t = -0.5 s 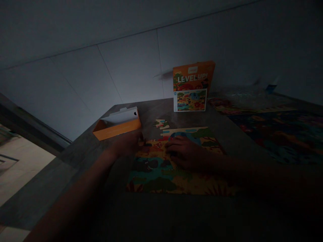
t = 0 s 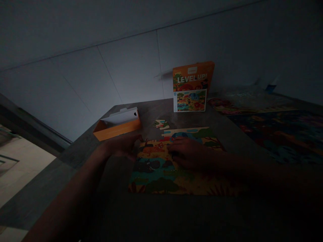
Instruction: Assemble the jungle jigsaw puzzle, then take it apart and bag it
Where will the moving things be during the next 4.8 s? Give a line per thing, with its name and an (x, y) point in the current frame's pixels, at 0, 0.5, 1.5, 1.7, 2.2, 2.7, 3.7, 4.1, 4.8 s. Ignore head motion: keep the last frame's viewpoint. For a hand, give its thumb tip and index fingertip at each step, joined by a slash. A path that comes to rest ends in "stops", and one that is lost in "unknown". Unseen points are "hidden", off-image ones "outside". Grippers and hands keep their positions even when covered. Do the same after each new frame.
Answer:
green treetop corner puzzle piece: (160, 122) (160, 122) (158, 131) (158, 131) (156, 127) (156, 127) (158, 127) (163, 124) hidden
cream and orange puzzle piece: hidden hidden (145, 133) (145, 132) (146, 133) (145, 133) (149, 136) (150, 139) hidden
cream and red edge puzzle piece: (165, 127) (165, 127) (165, 127) (165, 127) (165, 127) (165, 127) (165, 127) (165, 127) (156, 132)
left hand: (136, 159)/(142, 144) (147, 143)/(145, 144) (147, 137)/(145, 140) (149, 139)/(151, 139) (148, 138)/(151, 134) (146, 137)/(148, 131) (142, 136)/(145, 137) (147, 138)/(151, 138) (151, 141)/(158, 140)
right hand: (173, 157)/(172, 158) (162, 130)/(159, 123) (157, 136)/(156, 130) (158, 135)/(154, 130) (162, 127)/(161, 127) (162, 124)/(160, 127) (157, 131)/(154, 127) (166, 125)/(163, 124) (162, 129)/(158, 128)

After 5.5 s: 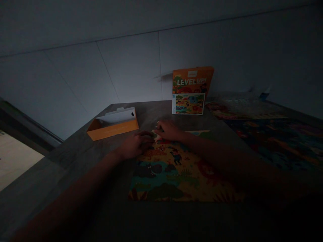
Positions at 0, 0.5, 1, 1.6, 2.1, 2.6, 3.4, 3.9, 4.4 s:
green treetop corner puzzle piece: hidden hidden hidden (159, 124) (159, 124) (159, 124) (160, 125) (155, 131) (148, 135)
left hand: (151, 144)/(155, 144) (150, 142)/(157, 142) (152, 148)/(157, 151) (152, 148)/(158, 150) (151, 147)/(157, 149) (151, 148)/(157, 151) (149, 144)/(156, 141) (139, 136)/(147, 128) (138, 140)/(148, 141)
right hand: (155, 131)/(157, 129) (157, 128)/(154, 129) (157, 132)/(155, 131) (159, 132)/(156, 133) (158, 132)/(156, 133) (155, 134)/(156, 131) (160, 128)/(161, 126) (152, 134)/(154, 131) (150, 142)/(148, 136)

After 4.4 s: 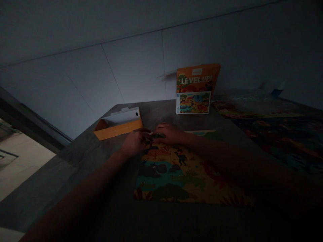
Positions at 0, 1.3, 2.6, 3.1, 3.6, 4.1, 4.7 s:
left hand: (143, 140)/(153, 141) (145, 141)/(152, 144) (148, 142)/(156, 143) (148, 143)/(156, 142) (148, 143)/(156, 143) (148, 142)/(154, 141) (150, 142)/(154, 138)
right hand: (154, 142)/(152, 136) (156, 139)/(153, 138) (157, 139)/(154, 137) (158, 139)/(160, 139) (158, 139)/(160, 138) (158, 138)/(155, 137) (158, 138)/(155, 138)

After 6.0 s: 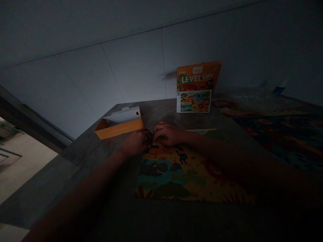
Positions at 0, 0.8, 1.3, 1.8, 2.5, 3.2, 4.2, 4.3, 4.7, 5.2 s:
orange cardboard box with flap lid: (120, 124) (120, 124) (120, 124) (120, 124) (120, 124) (120, 124) (120, 124) (120, 124) (120, 124) (125, 128)
green treetop corner puzzle piece: (152, 136) hidden hidden (164, 141) stops
left hand: (149, 140)/(152, 142) (149, 140)/(151, 142) (150, 138)/(152, 139) (160, 146)/(160, 146) (192, 153)/(186, 137) (173, 135)/(170, 133) (172, 134)/(168, 133) (172, 135)/(170, 133) (157, 129)/(151, 119) (144, 126)/(144, 125)
right hand: (159, 141)/(154, 142) (157, 144)/(154, 146) (160, 152)/(155, 145) (232, 188)/(215, 158) (201, 163)/(195, 142) (202, 136)/(204, 130) (201, 137)/(202, 131) stops

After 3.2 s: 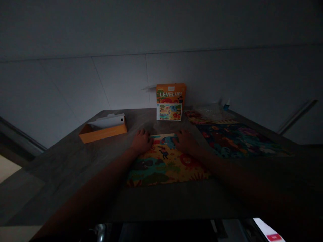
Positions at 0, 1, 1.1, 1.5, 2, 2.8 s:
orange cardboard box with flap lid: (104, 129) (104, 129) (104, 129) (104, 129) (110, 132) (149, 118)
left hand: (152, 139)/(150, 137) (151, 138)/(148, 137) (151, 139)/(149, 137) (138, 134)/(134, 125) (127, 131)/(128, 130) (146, 141)/(149, 143)
right hand: (173, 139)/(176, 135) (172, 140)/(174, 135) (172, 139)/(174, 135) (172, 140)/(174, 136) (173, 141)/(174, 136) (174, 138)/(175, 123)

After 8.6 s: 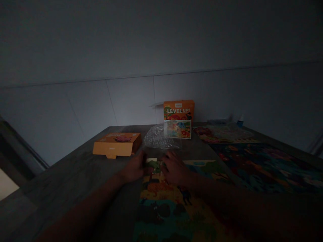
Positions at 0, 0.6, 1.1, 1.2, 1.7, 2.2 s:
green treetop corner puzzle piece: (153, 163) (150, 163) (142, 153) (141, 151) hidden hidden
cream and orange puzzle piece: (152, 177) (152, 177) (148, 175) (148, 172) (151, 161) (147, 157)
left hand: (151, 169)/(147, 162) (153, 164)/(152, 164) (146, 154)/(144, 154) (146, 152)/(143, 153) (154, 162)/(155, 161) (148, 161)/(151, 156)
right hand: (162, 166)/(162, 164) (160, 173)/(157, 170) (156, 170)/(158, 172) (157, 167)/(158, 170) (160, 163)/(161, 162) (164, 165)/(162, 160)

